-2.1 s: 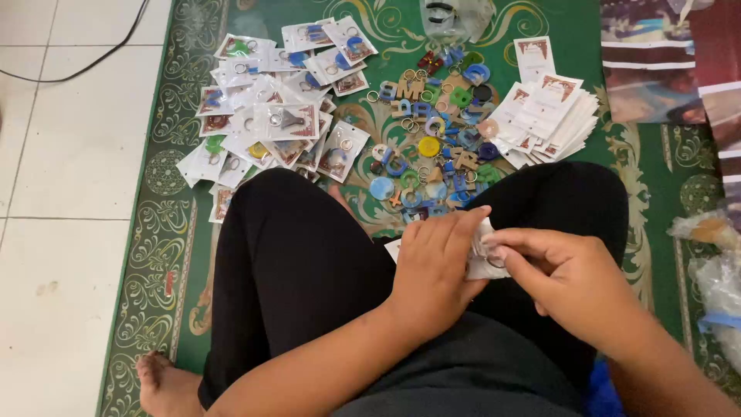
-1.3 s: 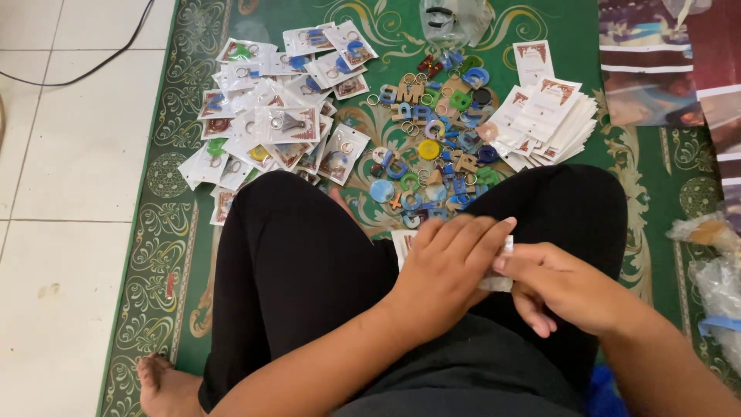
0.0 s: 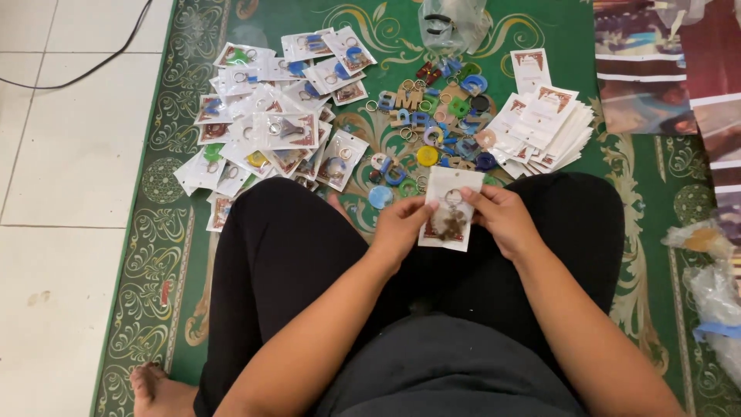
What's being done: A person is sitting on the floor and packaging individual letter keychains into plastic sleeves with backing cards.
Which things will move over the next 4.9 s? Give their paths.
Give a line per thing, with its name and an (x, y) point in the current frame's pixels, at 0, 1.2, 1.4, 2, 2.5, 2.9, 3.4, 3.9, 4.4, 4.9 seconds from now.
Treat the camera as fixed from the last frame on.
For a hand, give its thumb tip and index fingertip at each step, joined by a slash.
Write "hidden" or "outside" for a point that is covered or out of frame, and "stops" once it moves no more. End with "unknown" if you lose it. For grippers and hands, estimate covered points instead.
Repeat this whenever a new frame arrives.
plastic sleeve with brown keychain: (449, 210) (437, 190) (437, 190) (438, 191) (440, 185) (438, 181) (355, 134) (338, 112) stops
left hand: (441, 205)/(440, 202) (433, 167)/(428, 167) (429, 169)/(425, 170) (426, 168)/(426, 171) (426, 151)/(434, 164) (425, 151)/(429, 162) (322, 130)/(330, 132) (315, 108)/(297, 97) (335, 112)/(331, 106) (355, 115)/(357, 111)
right hand: (458, 190)/(456, 189) (441, 164)/(442, 165) (443, 164)/(447, 164) (444, 161)/(444, 163) (451, 153)/(450, 157) (465, 146)/(468, 153) (507, 135)/(520, 133) (526, 136)/(558, 135) (545, 140)/(545, 157) (547, 131)/(562, 148)

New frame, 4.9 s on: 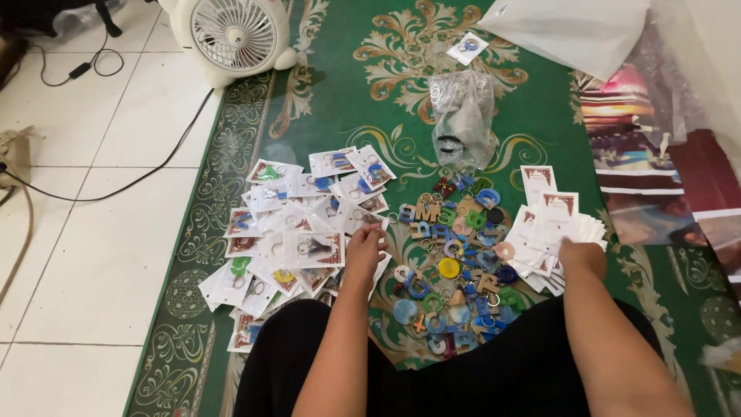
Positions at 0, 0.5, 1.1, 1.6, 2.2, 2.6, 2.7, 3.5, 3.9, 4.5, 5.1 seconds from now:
plastic sleeve with backing card: hidden (573, 230) (451, 246) (425, 250) (446, 250) (418, 238) (415, 237) (432, 265) (432, 273) (419, 258) (418, 257)
left hand: (380, 233)/(381, 227) (384, 234)/(390, 235) (430, 253)/(429, 246) (449, 263)/(438, 253) (442, 258)/(442, 253) (430, 251)/(424, 256) (430, 251)/(423, 256) (445, 271)/(436, 248) (442, 292)/(434, 258) (433, 273)/(412, 250) (432, 272)/(410, 248)
right hand: (561, 240)/(577, 255) (557, 242)/(584, 242) (479, 243)/(482, 236) (442, 253)/(443, 247) (440, 244)/(445, 243) (440, 251)/(447, 244) (442, 250)/(444, 246) (434, 271)/(428, 270) (432, 279)/(426, 270) (469, 224)/(475, 209) (494, 212)/(476, 214)

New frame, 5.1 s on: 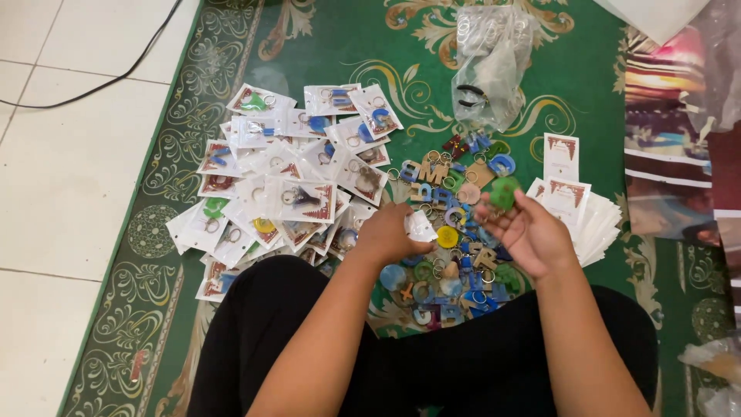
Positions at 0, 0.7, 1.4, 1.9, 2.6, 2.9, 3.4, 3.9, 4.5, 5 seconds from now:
plastic sleeve with backing card: (419, 227) (426, 220) (423, 222) (432, 230) (432, 234) (434, 233) (434, 234) (433, 234) (434, 234) (437, 203)
green letter keychain: (504, 193) (460, 190) (454, 219) (437, 229) (427, 235) (427, 234) (426, 235) (426, 235) (426, 235) (427, 201)
left hand: (434, 247)/(411, 215) (437, 244)/(423, 205) (432, 247)/(420, 203) (440, 255)/(430, 210) (442, 259)/(432, 214) (444, 259)/(434, 215) (442, 260)/(435, 213) (443, 259)/(433, 214) (445, 258)/(436, 214) (432, 199)/(397, 173)
right hand: (517, 190)/(496, 189) (470, 200)/(458, 193) (465, 220)/(460, 210) (451, 231)/(450, 220) (449, 232)/(445, 222) (450, 229)/(445, 219) (453, 238)/(448, 226) (457, 231)/(450, 228) (449, 233)/(444, 228) (469, 212)/(471, 207)

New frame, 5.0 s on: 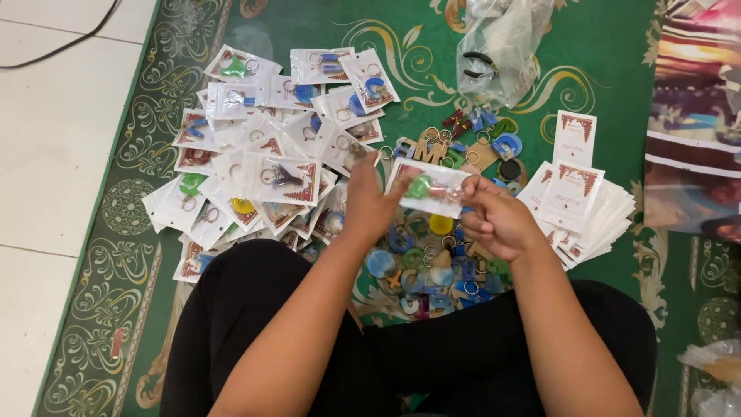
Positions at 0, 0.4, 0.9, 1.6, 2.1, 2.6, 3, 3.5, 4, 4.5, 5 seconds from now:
plastic sleeve with backing card: (430, 188) (427, 180) (428, 178) (450, 170) (429, 211) (436, 209) (440, 207) (445, 206) (446, 207) (452, 211) (356, 144)
green letter keychain: (418, 185) (412, 175) (409, 173) (432, 181) (426, 229) (435, 227) (440, 224) (447, 222) (450, 224) (456, 229) (370, 154)
left hand: (422, 184)/(386, 153) (388, 169)/(388, 162) (397, 172)/(392, 164) (427, 192)/(416, 179) (432, 191)/(425, 182) (432, 183)/(428, 185) (423, 178)/(426, 183) (430, 178)/(430, 184) (430, 177)/(433, 184) (429, 182)/(432, 187) (329, 141)/(341, 148)
right hand: (465, 198)/(468, 193) (469, 196)/(471, 187) (462, 202)/(449, 184) (476, 173)/(477, 170) (440, 191)/(444, 196) (449, 182)/(455, 193) (459, 172)/(457, 184) (460, 171)/(463, 182) (472, 169)/(470, 184) (477, 168)/(470, 183) (504, 178)/(504, 181)

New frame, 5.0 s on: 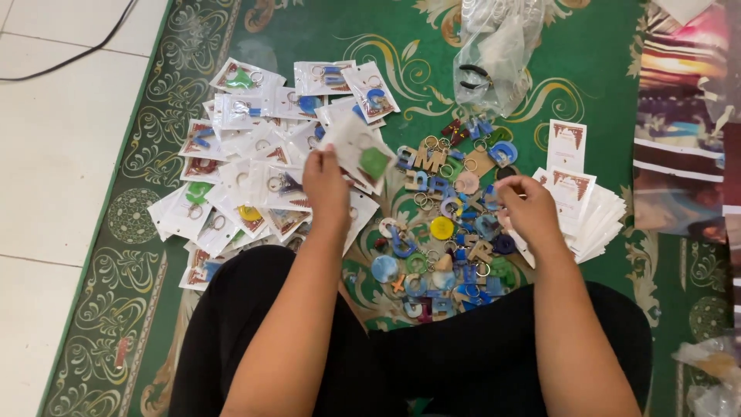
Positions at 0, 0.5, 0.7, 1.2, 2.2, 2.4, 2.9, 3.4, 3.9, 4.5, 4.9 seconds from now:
plastic sleeve with backing card: (358, 153) (298, 138) stops
green letter keychain: (373, 162) (311, 135) stops
plastic sleeve with backing card: (568, 199) (564, 201) (562, 198) (573, 189) (428, 172) (436, 170) (431, 195) (428, 200) (419, 214) (419, 217) (399, 168)
left hand: (333, 150)/(345, 157) (290, 150)/(270, 136) (303, 133)/(301, 127) (291, 134)/(323, 151) (398, 174)/(394, 173) (399, 181)/(386, 171) (430, 200)/(421, 204) (424, 204)/(420, 210) (421, 212)/(412, 218) (424, 242)/(418, 199) (423, 192)/(390, 157)
right hand: (501, 184)/(501, 187) (543, 208)/(592, 210) (538, 214)/(591, 219) (589, 199)/(600, 201) (455, 192)/(455, 194) (457, 190)/(460, 195) (425, 205)/(431, 207) (438, 198)/(440, 197) (437, 214)/(417, 207) (426, 226)/(421, 210) (464, 193)/(466, 177)

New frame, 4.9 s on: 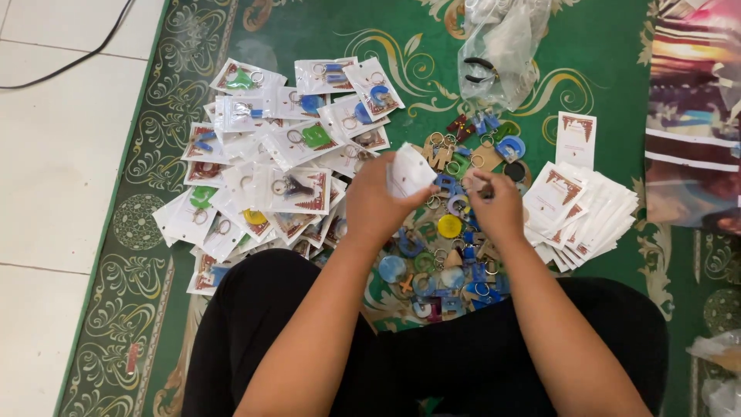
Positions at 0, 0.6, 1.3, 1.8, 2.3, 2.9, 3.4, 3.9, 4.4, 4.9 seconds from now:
plastic sleeve with backing card: (409, 171) (395, 163) (403, 172) (420, 188) (423, 198) (422, 199) (422, 203) (428, 213) stops
blue letter keychain: (448, 184) (454, 189) (542, 176) (462, 189) (457, 190) (453, 195) (448, 202) (434, 214) (425, 220) (422, 218)
left hand: (433, 194)/(398, 157) (420, 178)/(377, 146) (426, 190)/(390, 158) (437, 209)/(410, 172) (437, 218)/(416, 178) (434, 221)/(417, 179) (430, 227)/(418, 180) (434, 238)/(426, 191) stops
right hand: (472, 191)/(474, 175) (442, 202)/(455, 172) (568, 164)/(521, 171) (477, 185)/(462, 187) (468, 186)/(471, 177) (464, 199)/(462, 177) (463, 201)/(460, 186) (454, 210)/(447, 199) (445, 219)/(445, 215) (460, 200)/(453, 193)

